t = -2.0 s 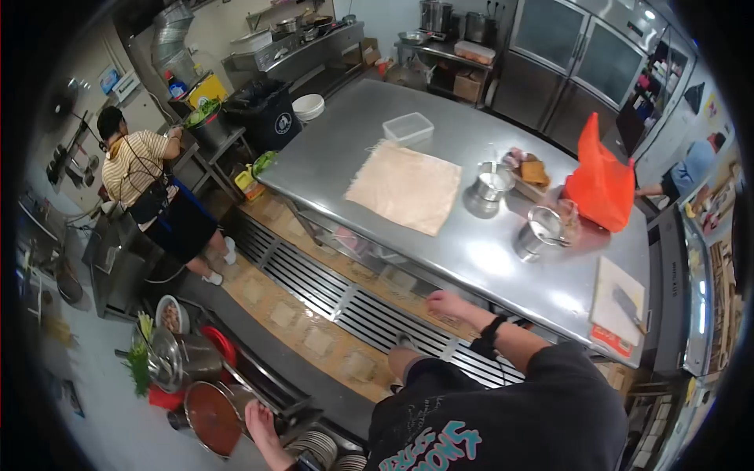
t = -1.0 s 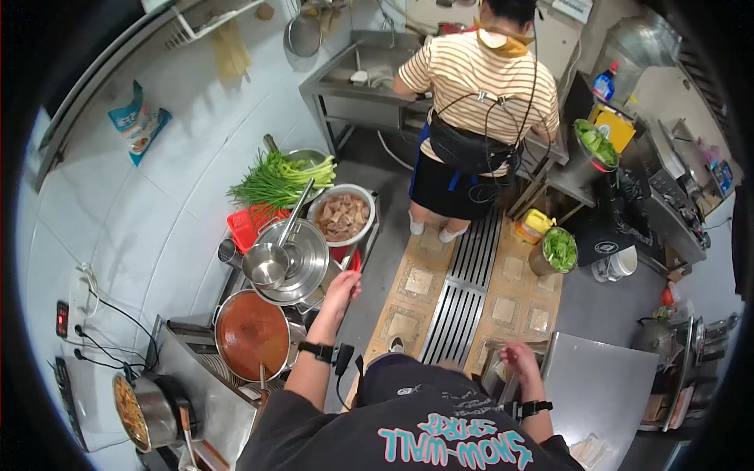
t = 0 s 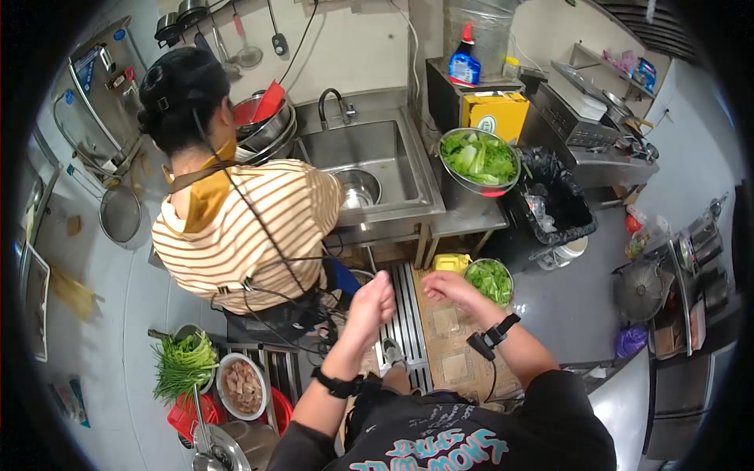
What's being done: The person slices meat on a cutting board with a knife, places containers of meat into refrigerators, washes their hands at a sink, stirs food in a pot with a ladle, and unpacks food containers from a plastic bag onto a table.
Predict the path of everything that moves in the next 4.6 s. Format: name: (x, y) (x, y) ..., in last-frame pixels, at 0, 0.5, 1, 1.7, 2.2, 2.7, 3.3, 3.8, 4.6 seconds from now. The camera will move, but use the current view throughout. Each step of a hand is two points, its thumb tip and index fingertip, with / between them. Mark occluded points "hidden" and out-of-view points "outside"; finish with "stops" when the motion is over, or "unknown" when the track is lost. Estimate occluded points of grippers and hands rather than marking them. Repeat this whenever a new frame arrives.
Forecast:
black faucet spout: (328, 100) (328, 100) (328, 100) (336, 99) (352, 104) stops
left hand: (381, 272)/(379, 295) (420, 140)/(423, 139) (372, 149)/(373, 150) (353, 155)/(355, 155) (378, 119)/(382, 117) (361, 124)/(368, 128) (361, 122)/(362, 126) (351, 158)/(347, 162) (354, 185)/(352, 193)
right hand: (430, 281)/(425, 283) (413, 141)/(409, 144) (352, 110)/(355, 107) (341, 99)/(333, 113) (388, 101)/(382, 107) (364, 132)/(361, 139) (364, 127)/(362, 130) (372, 157)/(370, 160) (357, 171)/(358, 173)

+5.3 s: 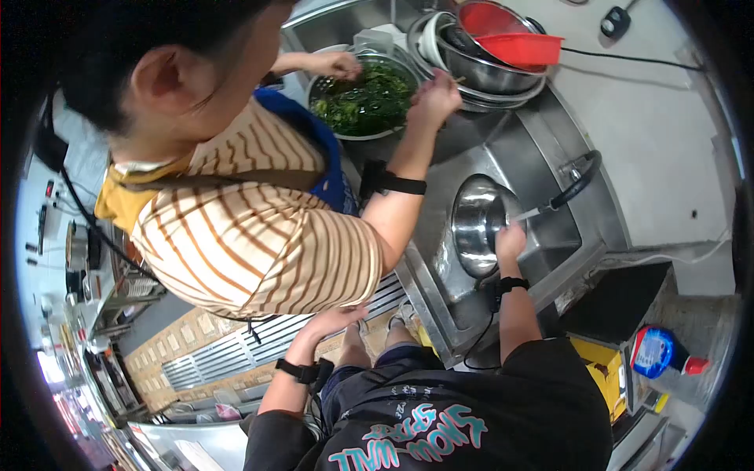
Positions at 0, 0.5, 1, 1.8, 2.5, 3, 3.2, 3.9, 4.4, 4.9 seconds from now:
steel ladle with wooden handle: hidden (86, 274) (86, 274) (86, 274) (86, 274) (86, 274) (86, 274) (86, 274) (82, 280) (49, 273)
steel mixing bowl: (484, 226) (456, 227) hidden hidden hidden hidden hidden hidden hidden hidden
left hand: (366, 311)/(367, 305) (236, 348)/(243, 347) (181, 387)/(183, 383) (141, 372)/(149, 370) (158, 421)/(161, 424) (174, 450)/(178, 456) (179, 453)/(184, 459) unknown
right hand: (503, 229)/(507, 228) (436, 267)/(442, 259) (270, 317)/(276, 311) (295, 350)/(302, 351) (185, 292)/(190, 294) (133, 299)/(135, 298) (123, 303)/(124, 303) unknown

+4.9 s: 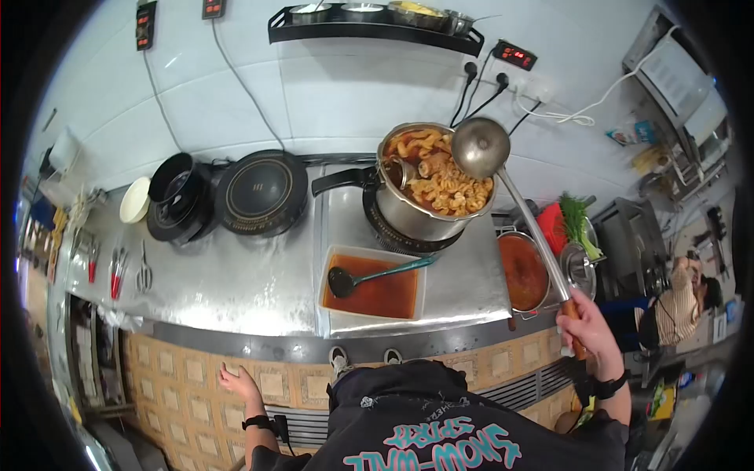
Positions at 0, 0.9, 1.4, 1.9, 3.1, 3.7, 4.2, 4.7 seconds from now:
steel ladle with wooden handle: (527, 218) (483, 222) (503, 181) (497, 196) (524, 228) (531, 212) (480, 194) hidden
left hand: (239, 370)/(220, 363) (232, 376)/(221, 374) (232, 391)/(223, 389) (241, 395)/(232, 394) (233, 380)/(226, 378) (230, 374)/(223, 371) (228, 388)/(221, 385) (251, 453)/(242, 456)
right hand: (561, 323)/(560, 289) (520, 304)/(517, 258) (537, 267)/(537, 227) (544, 266)/(536, 226) (575, 290)/(558, 253) (579, 297)/(576, 263) (506, 276)/(513, 246) (476, 272)/(487, 251)

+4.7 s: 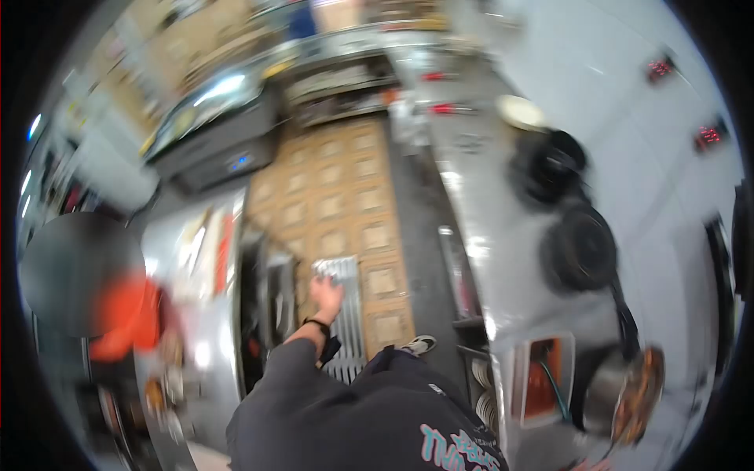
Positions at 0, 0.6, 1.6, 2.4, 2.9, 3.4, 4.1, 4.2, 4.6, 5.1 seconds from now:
large orange plastic bag: (127, 316) (127, 316) (123, 318) (142, 302) (146, 299) stops
clear lidded container of braised food: hidden hidden hidden hidden (127, 293) (139, 326) (138, 358) (136, 356) (131, 354) (132, 378)
left hand: (338, 288)/(331, 277) (241, 410)/(244, 411) (114, 320)/(104, 319) (146, 294)/(144, 294) (123, 304)/(130, 296) (137, 334)/(135, 329) (136, 366)/(136, 363) (135, 364)/(134, 362) (131, 362)/(130, 361) (134, 381)/(134, 383)
right hand: (590, 457)/(607, 457) (400, 365)/(401, 341) (119, 312)/(115, 313) (132, 289)/(130, 291) (125, 282)/(123, 282) (144, 317)/(138, 307) (135, 343)/(138, 345) (133, 341)/(135, 343) (126, 334)/(128, 337) (155, 321)/(148, 318)

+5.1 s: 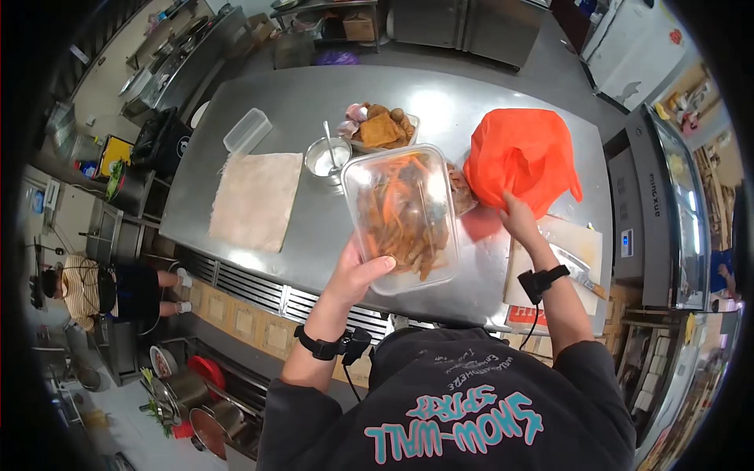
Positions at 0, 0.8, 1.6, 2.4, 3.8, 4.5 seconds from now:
large orange plastic bag: (521, 159) (508, 169) (516, 167) (607, 265) (209, 382) (167, 356)
small filled red plastic bag: hidden hidden hidden hidden (482, 267) (441, 272)
clear lidded container of braised food: (401, 219) (325, 241) stops
left hand: (391, 260)/(388, 215) (316, 249)/(315, 247) (506, 182)/(503, 151) (531, 238)/(541, 241) (176, 401)/(167, 391) (134, 367)/(137, 357)
right hand: (501, 211)/(507, 191) (509, 171)/(503, 158) (526, 161)/(524, 159) (642, 255)/(639, 246) (514, 237)/(509, 220) (186, 370)/(187, 357)

